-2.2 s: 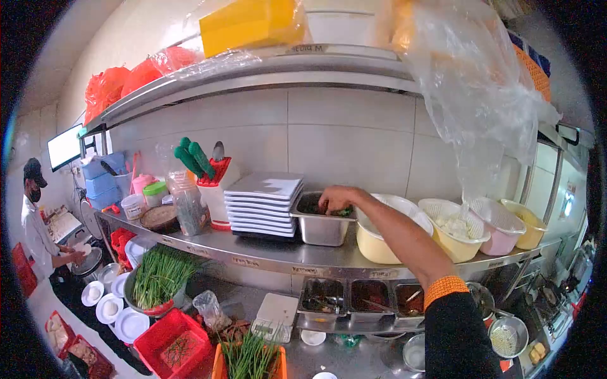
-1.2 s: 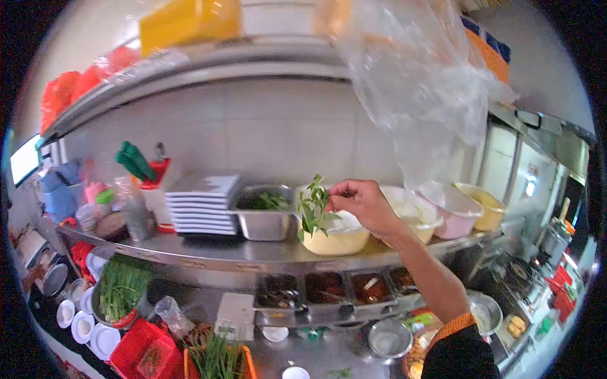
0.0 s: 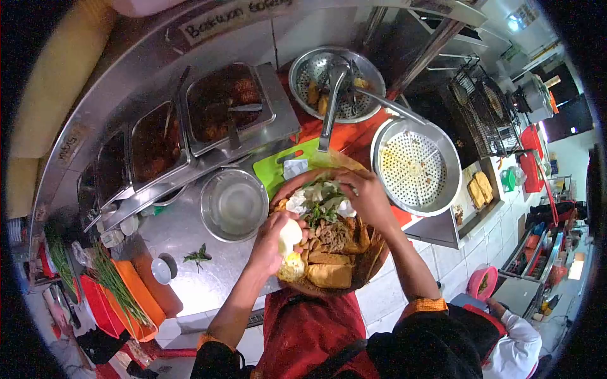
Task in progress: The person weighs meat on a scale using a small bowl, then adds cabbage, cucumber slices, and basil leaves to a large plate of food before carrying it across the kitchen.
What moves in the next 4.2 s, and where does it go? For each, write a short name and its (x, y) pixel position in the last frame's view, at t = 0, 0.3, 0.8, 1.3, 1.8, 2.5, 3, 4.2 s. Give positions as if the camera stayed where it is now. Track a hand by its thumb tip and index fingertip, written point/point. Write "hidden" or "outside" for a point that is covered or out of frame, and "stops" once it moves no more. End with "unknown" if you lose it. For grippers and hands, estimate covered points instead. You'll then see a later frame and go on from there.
stack of cucumber slices: (289, 235) (295, 236) (282, 258) (275, 263) (302, 241) (284, 243) (286, 250) (300, 219)
left hand: (289, 215)/(298, 215) (279, 221)/(286, 218) (270, 238)/(274, 235) (262, 244)/(267, 240) (284, 229)/(290, 220) (277, 236)/(280, 232) (287, 243)/(283, 233) (204, 288)/(191, 279)
right hand: (345, 189)/(340, 177) (302, 250)/(310, 232) (324, 174)/(326, 165) (318, 201)/(322, 187) (308, 255)/(319, 231) (314, 221)/(314, 206) (327, 219)/(328, 204) (307, 239)/(299, 223)

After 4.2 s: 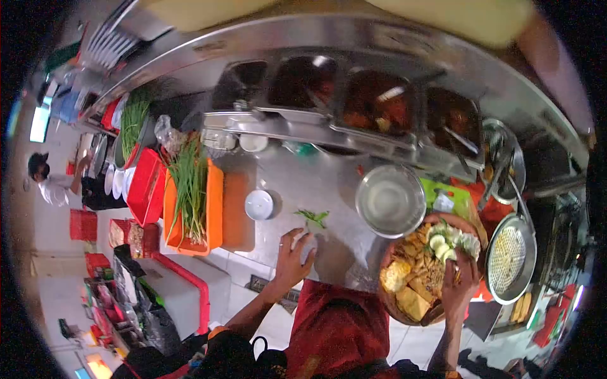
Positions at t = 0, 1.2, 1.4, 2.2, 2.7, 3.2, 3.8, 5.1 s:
small basil sprig: (313, 218) (276, 244) (271, 248) (289, 249) hidden hidden (181, 190) (293, 222)
few cucumber slices: hidden hidden hidden hidden hidden hidden (200, 171) (323, 224)

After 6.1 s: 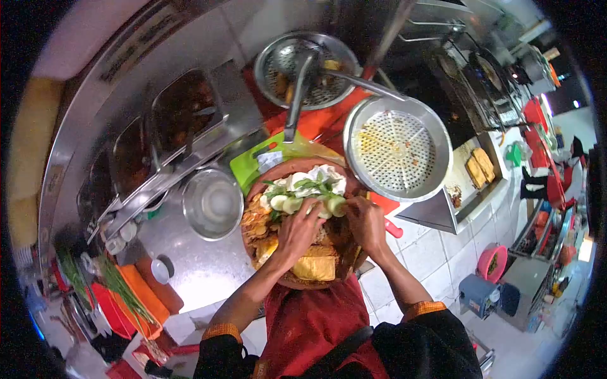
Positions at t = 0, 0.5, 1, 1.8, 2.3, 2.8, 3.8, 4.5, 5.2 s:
bunch of basil leaves: (305, 188) (305, 188) (296, 203) outside outside outside stops
stack of cucumber slices: (287, 204) (287, 204) (292, 223) outside outside outside stops
few cucumber slices: (331, 206) (325, 207) (322, 221) outside outside outside stops
large clay plate of food: (305, 224) (305, 224) (303, 239) outside outside outside stops
left hand: (323, 220)/(320, 204) (221, 251)/(230, 254) (243, 249)/(254, 242) outside unknown
right hand: (349, 208)/(351, 203) (383, 245)/(385, 240) (322, 238)/(313, 227) outside unknown

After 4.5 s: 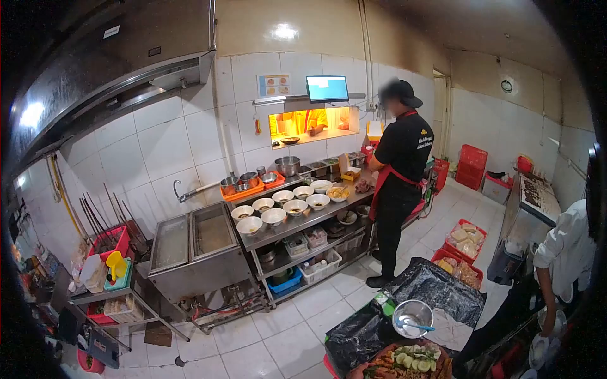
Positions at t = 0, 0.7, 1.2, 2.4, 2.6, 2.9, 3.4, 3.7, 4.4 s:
small basil sprig: (364, 374) outside outside outside outside outside outside outside outside
left hand: (371, 360)/(377, 361) (367, 369)/(373, 374) (366, 372)/(374, 375) (358, 371)/(367, 373) (358, 372)/(367, 375) (358, 373)/(368, 376) (362, 376)/(372, 378) (358, 373)/(363, 374) (296, 374)/(302, 373)
right hand: (371, 377)/(375, 372) (369, 378)/(371, 374) (367, 378)/(371, 374) outside/(357, 375) outside/(357, 375) outside/(356, 376) outside (534, 264)/(547, 258) (316, 367)/(321, 357)

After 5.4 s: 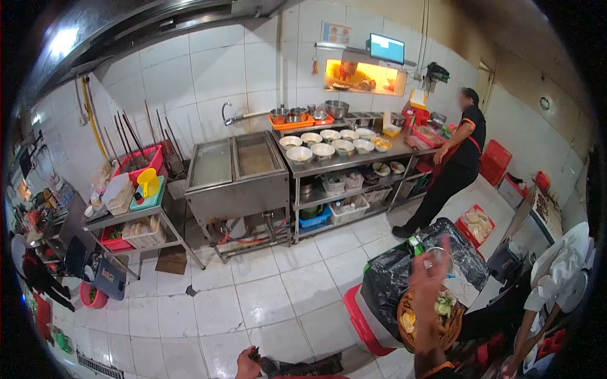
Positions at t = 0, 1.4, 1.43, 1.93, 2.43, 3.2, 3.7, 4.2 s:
small basil sprig: (254, 354) (90, 321) (86, 319) (77, 272) hidden hidden hidden hidden
left hand: (248, 349)/(253, 348) (92, 331)/(101, 324) (89, 331)/(98, 324) (103, 372)/(105, 372) (83, 361)/(85, 364) (76, 346)/(78, 344) unknown
right hand: (418, 261)/(443, 238) (92, 315)/(90, 318) (88, 313)/(86, 316) (79, 275)/(78, 270) (63, 313)/(65, 313) unknown

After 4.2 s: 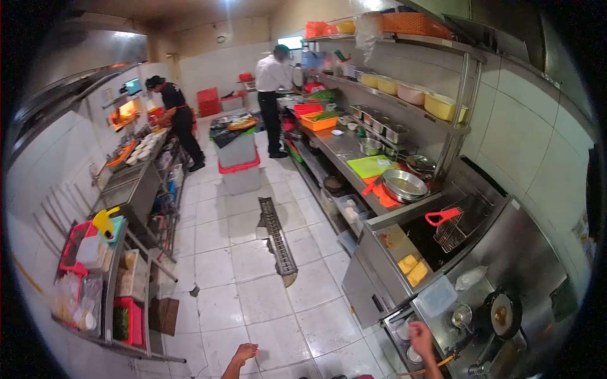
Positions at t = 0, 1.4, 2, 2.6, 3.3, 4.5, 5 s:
piece of brown paper: hidden hidden (365, 142) (302, 112) (262, 130) (258, 115) hidden
left hand: (257, 346)/(259, 347) (256, 186)/(256, 189) (293, 132)/(294, 134) (297, 110)/(302, 114) (262, 132)/(263, 133) (257, 114)/(257, 114) unknown
right hand: (413, 329)/(412, 327) (392, 176)/(395, 176) (365, 142)/(369, 141) (304, 114)/(306, 112) (265, 125)/(265, 125) (259, 115)/(260, 113) unknown

